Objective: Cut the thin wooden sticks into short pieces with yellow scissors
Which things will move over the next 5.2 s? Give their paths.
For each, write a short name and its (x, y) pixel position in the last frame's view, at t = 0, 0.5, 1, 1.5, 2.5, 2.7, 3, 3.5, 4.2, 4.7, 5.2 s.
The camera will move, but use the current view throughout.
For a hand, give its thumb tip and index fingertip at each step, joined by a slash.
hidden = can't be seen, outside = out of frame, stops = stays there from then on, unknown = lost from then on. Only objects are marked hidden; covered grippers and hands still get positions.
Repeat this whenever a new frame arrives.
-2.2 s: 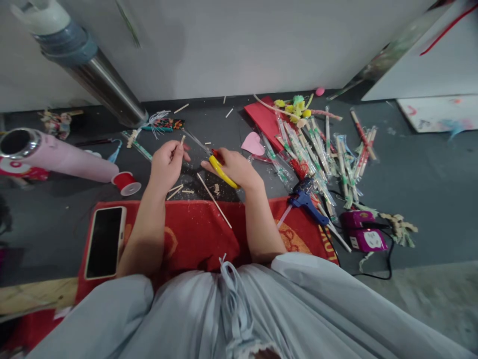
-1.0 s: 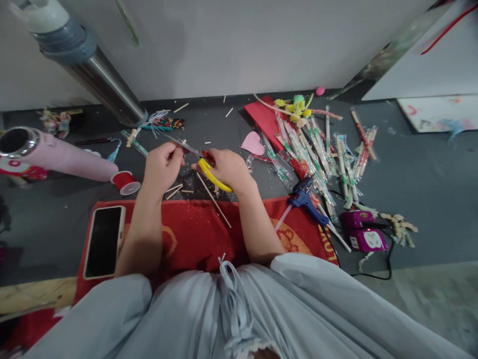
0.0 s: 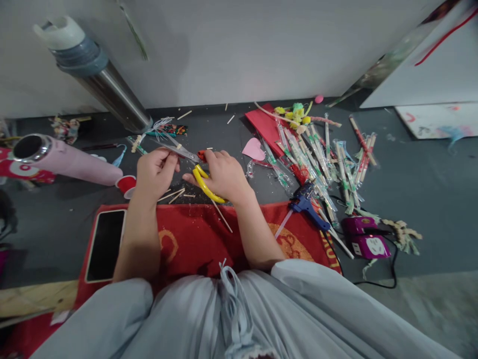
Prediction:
yellow and red handled scissors: (199, 170) (194, 168) (205, 159) (203, 161) (205, 159) (198, 164) (196, 167) (197, 167) (211, 158) stops
long thin wooden stick: (177, 148) (171, 148) (170, 139) (171, 140) (182, 144) (179, 147) (179, 147) (179, 148) (179, 139) (175, 136) (177, 133)
left hand: (176, 152)/(176, 169) (169, 153)/(170, 156) (211, 168)/(205, 156) (216, 184)/(208, 146) (181, 151)/(182, 143) (177, 151)/(178, 148) (175, 152)/(177, 151) (177, 153)/(180, 152) (210, 163)/(197, 147) unknown
right hand: (180, 175)/(203, 162) (177, 167)/(197, 172) (192, 157)/(200, 163) (192, 157)/(200, 158) (193, 160)/(212, 160) (185, 166)/(206, 164) (179, 173)/(203, 166) (181, 170)/(202, 165) (199, 153)/(208, 163) (197, 152)/(203, 164) (199, 151)/(203, 163)

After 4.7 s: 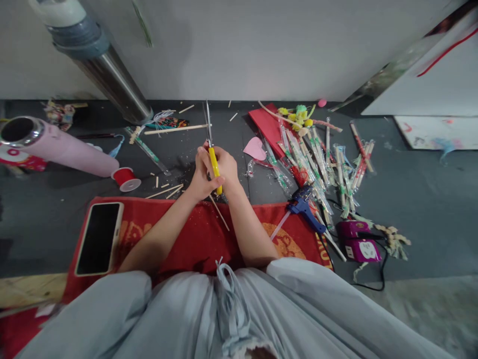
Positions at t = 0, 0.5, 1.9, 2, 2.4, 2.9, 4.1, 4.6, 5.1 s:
yellow and red handled scissors: (212, 153) (213, 153) (204, 161) (204, 161) (204, 161) (201, 162) (213, 153) (208, 155) (205, 154)
long thin wooden stick: (177, 129) (179, 126) (186, 143) (186, 143) (187, 143) (185, 143) (184, 130) (176, 137) (173, 137)
right hand: (199, 146)/(204, 160) (201, 146)/(203, 159) (189, 166)/(208, 159) (189, 166)/(207, 158) (188, 166)/(207, 160) (184, 168)/(202, 165) (202, 156)/(204, 155) (197, 160)/(201, 159) (195, 161)/(200, 159)

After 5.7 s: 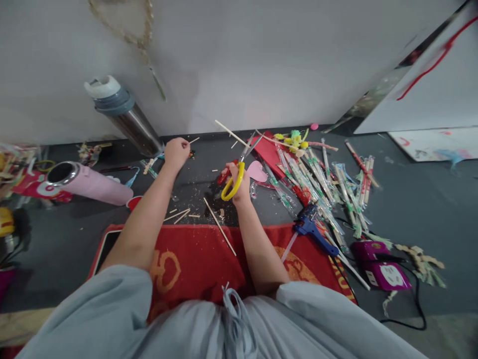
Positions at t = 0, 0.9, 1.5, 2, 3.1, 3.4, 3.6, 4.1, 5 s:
yellow and red handled scissors: (240, 168) (243, 166) (246, 165) (247, 165) (245, 165) (245, 166) (245, 166) (244, 166) (211, 181)
long thin wooden stick: (233, 135) (233, 132) (241, 130) (242, 129) (240, 131) (239, 132) (238, 132) (239, 133) (195, 166)
left hand: (188, 146)/(189, 145) (189, 134)/(183, 133) (218, 201)/(217, 201) (214, 204)/(216, 204) (179, 207)/(177, 206) (167, 213)/(166, 211) (182, 219)/(181, 217) (190, 216)/(187, 220) (190, 172)/(194, 165)
right hand: (229, 162)/(227, 167) (231, 160)/(229, 165) (237, 158)/(232, 165) (237, 158)/(232, 165) (238, 160)/(230, 166) (237, 159)/(231, 167) (237, 159)/(230, 166) (236, 161)/(228, 166) (202, 183)/(211, 184)

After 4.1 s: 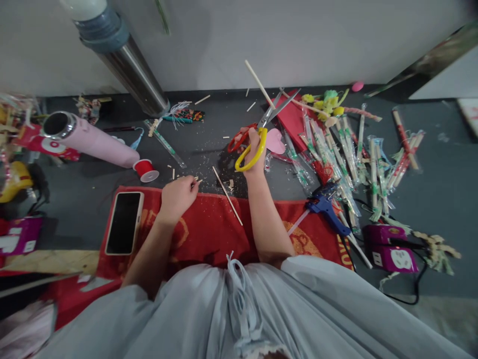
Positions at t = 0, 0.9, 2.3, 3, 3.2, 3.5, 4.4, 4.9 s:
yellow and red handled scissors: (260, 132) (221, 147) (213, 152) (211, 153) (210, 153) (210, 152) (221, 144) (217, 146)
long thin wooden stick: (260, 85) (203, 125) (198, 131) (198, 131) (198, 131) (199, 130) (195, 123) (190, 125)
left hand: (197, 184)/(194, 187) (198, 133)/(202, 124) (194, 131)/(197, 132) (193, 133)/(197, 135) (193, 134)/(197, 135) (196, 133)/(198, 135) (231, 173)/(227, 125) (229, 171)/(227, 128)
right hand: (252, 125)/(241, 131) (211, 149)/(221, 150) (201, 157)/(210, 148) (198, 156)/(208, 150) (196, 154)/(208, 152) (196, 151)/(210, 153) (206, 140)/(216, 147) (203, 142)/(215, 147)

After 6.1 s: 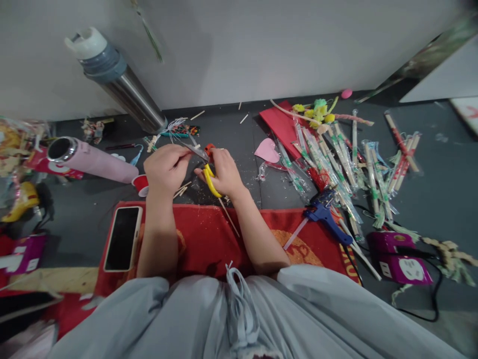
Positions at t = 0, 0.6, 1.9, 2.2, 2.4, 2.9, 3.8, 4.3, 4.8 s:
yellow and red handled scissors: (206, 167) (206, 169) (215, 159) (214, 159) (219, 157) (214, 160) (206, 164) stops
long thin wooden stick: (192, 150) (192, 151) (187, 143) (187, 143) (191, 139) (187, 144) (190, 148) stops
left hand: (191, 152)/(193, 154) (191, 153)/(194, 155) (213, 164)/(200, 167) (222, 178)/(219, 154) (224, 183)/(221, 143) (222, 183)/(218, 143) (188, 153)/(190, 151) stops
right hand: (192, 170)/(204, 157) (190, 176)/(203, 152) (202, 155)/(213, 163) (202, 156)/(213, 160) (206, 153)/(213, 160) (202, 156)/(212, 159) (192, 167)/(206, 160) (191, 174)/(205, 157) (192, 174)/(206, 158)

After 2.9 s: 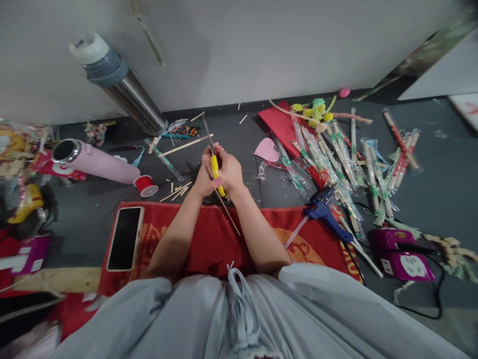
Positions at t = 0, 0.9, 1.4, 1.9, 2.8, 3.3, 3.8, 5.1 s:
yellow and red handled scissors: (214, 160) (206, 164) (207, 165) (207, 166) (213, 160) (214, 158) (213, 159) (204, 165)
left hand: (222, 182)/(218, 143) (188, 153)/(190, 151) (188, 151)/(187, 155) (190, 153)/(189, 154) (203, 155)/(197, 156) (224, 179)/(215, 142) (219, 177)/(218, 144) (184, 150)/(189, 152)
right hand: (202, 156)/(212, 160) (192, 167)/(206, 160) (191, 173)/(205, 157) (192, 173)/(206, 158) (201, 157)/(211, 165) (203, 156)/(211, 161) (201, 157)/(211, 154) (187, 169)/(204, 160)

